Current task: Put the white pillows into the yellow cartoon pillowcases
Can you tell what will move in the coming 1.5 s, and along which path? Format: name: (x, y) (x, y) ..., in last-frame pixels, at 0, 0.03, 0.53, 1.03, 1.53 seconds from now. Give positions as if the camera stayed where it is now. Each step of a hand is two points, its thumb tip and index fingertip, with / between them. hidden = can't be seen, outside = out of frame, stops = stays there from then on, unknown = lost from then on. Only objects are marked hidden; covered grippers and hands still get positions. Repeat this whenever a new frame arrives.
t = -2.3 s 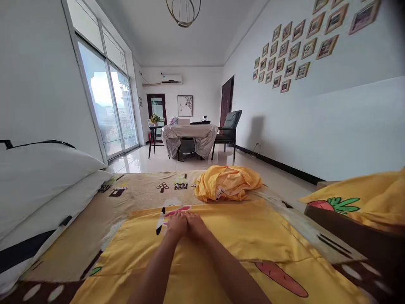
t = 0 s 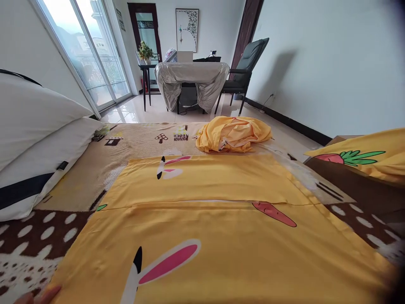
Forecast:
yellow cartoon rabbit pillowcase: hidden hidden (205, 234) (205, 227) (207, 212)

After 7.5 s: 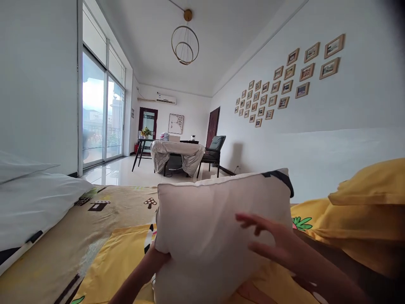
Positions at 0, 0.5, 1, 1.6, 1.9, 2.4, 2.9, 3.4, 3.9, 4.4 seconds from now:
yellow cartoon rabbit pillowcase: (127, 262) (127, 262) (127, 262) (127, 262) (127, 262) (127, 262) outside outside outside outside
white pillow with navy stripe: (221, 232) (211, 232) (230, 227) (219, 225) (221, 221) (231, 223) (241, 226) (230, 216) (224, 219) (224, 222)
left hand: (172, 252)/(174, 238) (161, 247)/(162, 238) unknown
right hand: (245, 244)/(236, 219) (174, 225)/(174, 204) (187, 235)/(168, 228) (186, 206)/(186, 206) (180, 220)/(170, 214) (179, 281)/(169, 243) (181, 291)/(167, 245) (182, 245)/(167, 221) (180, 237)/(175, 221) (188, 221)/(175, 209)

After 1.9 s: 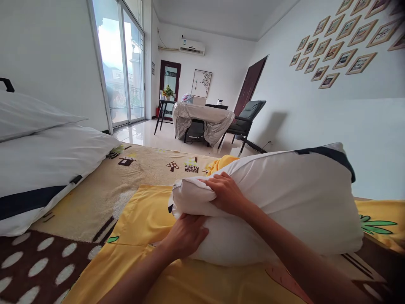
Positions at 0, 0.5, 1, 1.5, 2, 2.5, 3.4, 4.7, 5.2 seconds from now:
yellow cartoon rabbit pillowcase: (202, 277) (202, 277) (199, 288) (196, 283) (206, 282) stops
white pillow with navy stripe: (269, 207) (294, 217) (305, 222) (283, 203) (270, 204) (274, 209) (319, 294) (298, 302) outside
right hand: (210, 193)/(198, 184) (208, 256)/(198, 218) (207, 260)/(194, 217) (209, 217)/(194, 190) (206, 209)/(201, 191) (220, 197)/(204, 181) (207, 217)/(214, 226) (249, 260)/(232, 261) (246, 248)/(237, 266)

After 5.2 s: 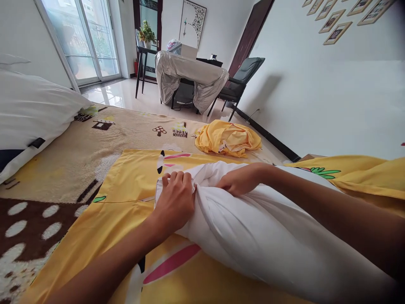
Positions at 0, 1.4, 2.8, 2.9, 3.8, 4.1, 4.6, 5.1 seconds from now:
yellow cartoon rabbit pillowcase: (174, 249) (174, 249) (174, 249) (174, 249) (199, 262) (207, 251) (188, 244) (178, 234)
white pillow with navy stripe: (275, 228) (337, 259) (282, 172) (280, 167) (355, 237) outside (315, 215) (310, 209)
left hand: (193, 186)/(192, 187) (251, 173)/(237, 189) (187, 154)/(182, 166) (190, 158)/(185, 170) (170, 219)/(168, 229) (207, 252)/(209, 231) (188, 244)/(184, 254) (172, 189)/(174, 188)
right hand: (230, 195)/(222, 208) (240, 201)/(233, 205) (188, 179)/(186, 161) unknown

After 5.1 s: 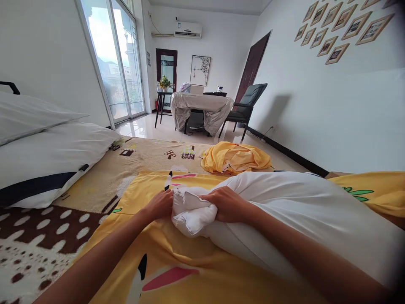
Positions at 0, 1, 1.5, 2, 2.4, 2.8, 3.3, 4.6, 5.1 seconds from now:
yellow cartoon rabbit pillowcase: (180, 253) (155, 246) (161, 246) (169, 257) (152, 225) (167, 251) (176, 266) (183, 238) (179, 223)
white pillow with navy stripe: (294, 224) (242, 215) (237, 205) (256, 215) (277, 223) (286, 231) (302, 242) (276, 227) (262, 223)
left hand: (175, 205)/(177, 204) (172, 191)/(166, 196) (178, 184)/(168, 192) (182, 188)/(184, 194) (169, 228)/(175, 229) (164, 229)/(167, 231) (196, 236)/(184, 248) (173, 222)/(186, 212) (165, 239)/(164, 246)
right hand: (211, 213)/(200, 206) (193, 211)/(183, 215) (196, 207)/(185, 208) (190, 208)/(187, 200) (189, 209)/(181, 188) (190, 212)/(183, 186) (187, 219)/(181, 195) (196, 215)/(187, 201) (213, 231)/(202, 228)

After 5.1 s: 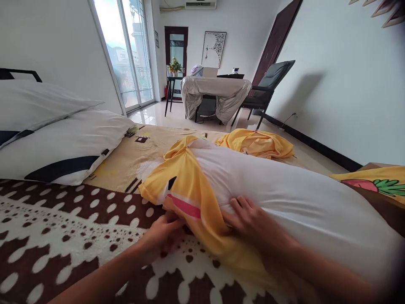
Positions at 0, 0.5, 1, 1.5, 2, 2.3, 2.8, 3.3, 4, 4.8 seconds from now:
yellow cartoon rabbit pillowcase: (196, 207) (199, 202) (188, 209) (189, 206) (205, 187) (197, 187) (200, 181) (194, 187) (189, 191) (198, 190)
white pillow with navy stripe: (291, 211) (292, 208) (291, 210) (312, 218) (298, 194) (266, 195) (252, 184) (251, 186) (245, 189) (261, 193)
left hand: (187, 219)/(184, 226) (213, 229)/(209, 238) (178, 247)/(178, 251) (161, 178)/(166, 180) (159, 146)/(160, 143) (161, 153)/(161, 149) (159, 149)/(166, 148) (169, 147)/(172, 147) (164, 150)/(165, 156) unknown
right hand: (235, 216)/(222, 212) (218, 204)/(215, 205) (219, 222)/(208, 213) (210, 224)/(189, 197) (259, 203)/(242, 188) (222, 158)/(220, 159) (176, 142)/(173, 147) (158, 142)/(174, 149) (143, 159)/(160, 165) (166, 149)/(174, 149)

